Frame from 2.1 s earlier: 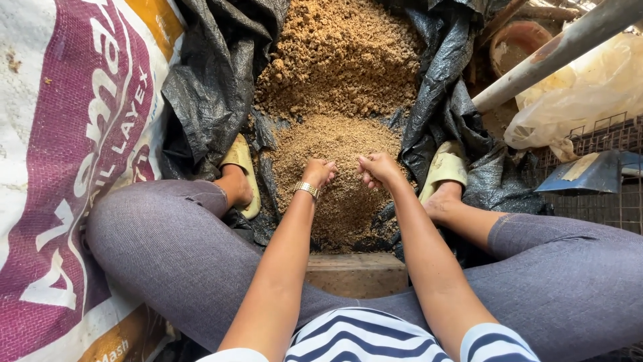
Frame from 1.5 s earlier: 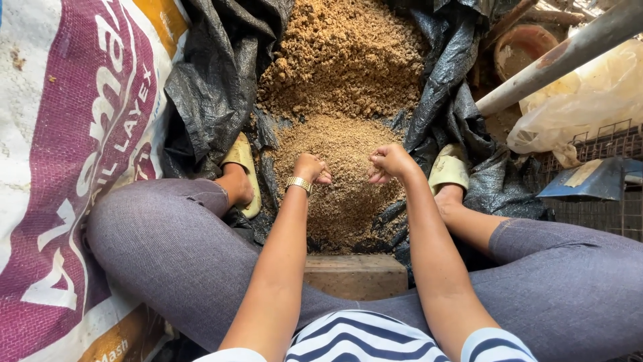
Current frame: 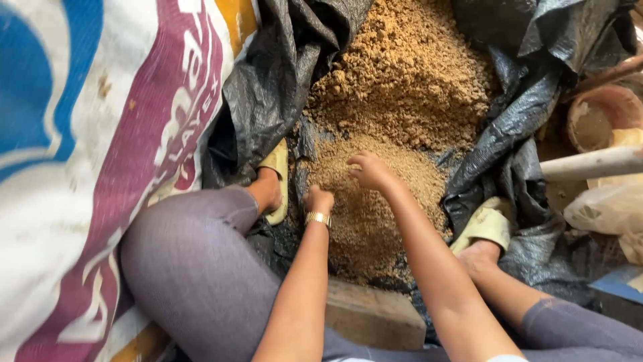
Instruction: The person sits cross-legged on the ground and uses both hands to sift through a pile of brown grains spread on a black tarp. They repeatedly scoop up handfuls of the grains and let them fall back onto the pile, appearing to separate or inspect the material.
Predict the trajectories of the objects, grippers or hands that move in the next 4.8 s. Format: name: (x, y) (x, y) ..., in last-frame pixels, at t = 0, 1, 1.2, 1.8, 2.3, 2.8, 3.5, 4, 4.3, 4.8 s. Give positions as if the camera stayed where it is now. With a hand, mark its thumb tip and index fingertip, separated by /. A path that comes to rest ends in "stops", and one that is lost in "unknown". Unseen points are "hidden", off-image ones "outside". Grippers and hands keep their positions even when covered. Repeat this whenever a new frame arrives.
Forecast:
left hand: (324, 193)/(318, 187) (350, 164)/(348, 163) (366, 173)/(360, 170) (366, 175)/(347, 180) (363, 184)/(353, 176) (349, 160)/(359, 180) (349, 171)/(351, 185) (327, 207)/(322, 197) (331, 201)/(328, 201) (355, 186)/(356, 188)
right hand: (347, 175)/(345, 167) (355, 175)/(354, 165) (370, 176)/(372, 164) (389, 188)/(398, 170) (400, 183)/(403, 178) (402, 206)/(402, 183) (375, 210)/(378, 191) (375, 223)/(377, 190) (392, 218)/(379, 193) (387, 201)/(399, 192)

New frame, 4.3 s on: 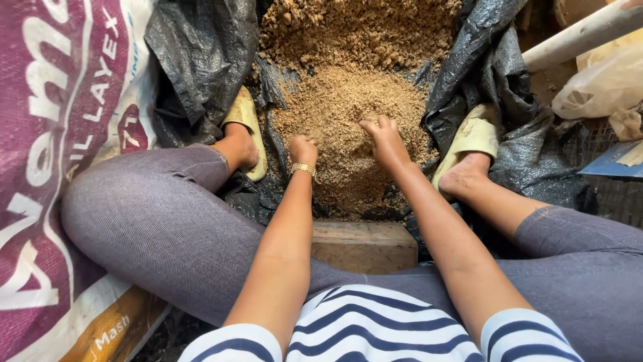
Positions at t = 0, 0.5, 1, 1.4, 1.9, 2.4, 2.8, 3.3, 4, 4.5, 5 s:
pile of fine brown grains: (347, 131) (354, 141) (356, 142) (353, 153) (351, 149) (353, 131) (356, 124) (354, 136) (354, 143) (352, 134) (350, 131)
left hand: (315, 144)/(313, 145) (335, 122)/(337, 125) (334, 122)/(339, 136) (349, 134)/(347, 154) (301, 157)/(303, 154) (307, 158)/(302, 165) (334, 174)/(329, 179) (351, 146)/(338, 134) (342, 148)/(338, 145) (344, 164)/(321, 143) (338, 155)/(331, 139)
right hand: (379, 148)/(361, 124) (368, 129)/(380, 116) (388, 139)/(376, 121) (372, 145)/(371, 128) (386, 178)/(397, 185) (364, 178)/(369, 188) (350, 161)/(354, 169) (354, 155)/(369, 141) (363, 157)/(369, 144) (345, 153)/(366, 148) (330, 151)/(364, 137)

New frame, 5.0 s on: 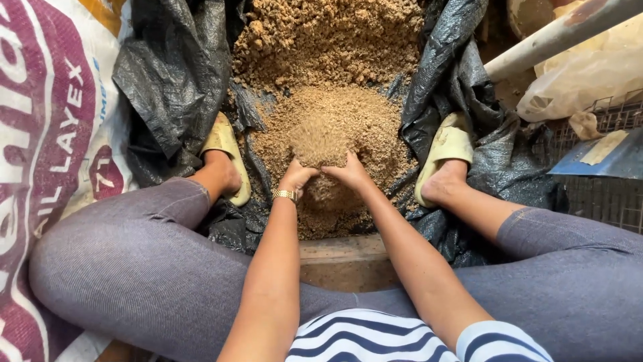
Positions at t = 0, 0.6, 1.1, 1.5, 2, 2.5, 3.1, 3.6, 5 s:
pile of fine brown grains: (330, 146) (335, 150) (333, 162) (330, 163) (337, 151) (339, 147) (345, 146) (347, 154) (341, 158)
left hand: (320, 170)/(312, 154) (328, 172)/(308, 157) (332, 169)/(320, 164) (316, 165)/(313, 168) (337, 155)/(334, 149) (334, 153)/(332, 155) (348, 137)/(344, 123) (351, 139)/(346, 125) (335, 73)/(341, 75)
right hand: (311, 167)/(343, 150) (343, 176)/(344, 161) (341, 173)/(350, 168) (350, 177)/(349, 156) (371, 138)/(371, 137) (363, 118)/(374, 128) (358, 126)/(357, 117) (437, 125)/(444, 113) (339, 65)/(343, 65)

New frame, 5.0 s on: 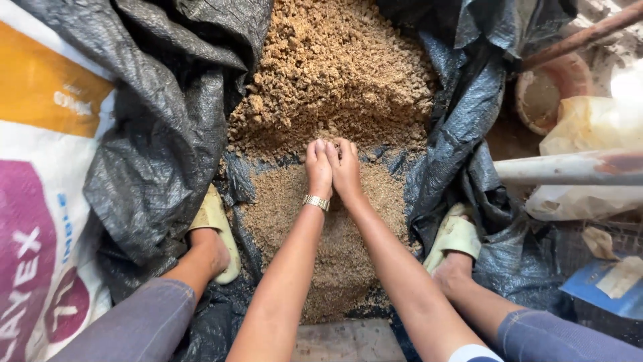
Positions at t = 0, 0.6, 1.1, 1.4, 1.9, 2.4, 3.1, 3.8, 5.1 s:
handful of clumped brown grains: (331, 144) (332, 208) (327, 221) (332, 222) (332, 232) (339, 226) (339, 232) (341, 224) hidden
left hand: (321, 147)/(328, 147) (326, 187)/(318, 188) (323, 207)/(318, 199) (329, 203)/(321, 199) (317, 205)/(327, 220) (322, 207)/(317, 209) (324, 219)/(327, 213) (321, 218)/(324, 207) (311, 205)/(320, 218)
right hand: (327, 143)/(330, 139) (340, 189)/(336, 202) (321, 223)/(326, 210) (331, 217)/(327, 213) (339, 217)/(341, 216) (352, 222)/(348, 218) (350, 238)/(348, 226) (359, 236)/(356, 222) (365, 211)/(363, 209)

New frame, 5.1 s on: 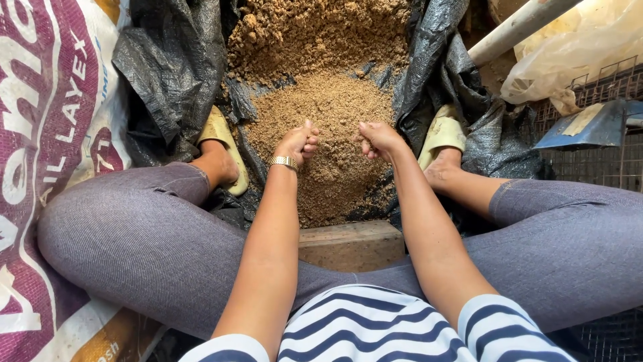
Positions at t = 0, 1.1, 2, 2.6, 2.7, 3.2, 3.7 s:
pile of fine brown grains: (321, 141) (325, 141) (325, 136) (322, 133) (322, 133) (317, 126) (322, 122)
left hand: (308, 116)/(317, 129) (335, 157)/(329, 131) (323, 132)/(324, 146) (326, 147)/(327, 140) (321, 136)/(323, 138) (310, 127)/(317, 140) (315, 145)/(319, 132)
right hand: (359, 122)/(358, 126) (350, 132)/(349, 133) (349, 132)/(348, 130) (350, 129)/(351, 137) (344, 148)/(349, 151) (337, 156)/(345, 155) (335, 139)/(332, 137)

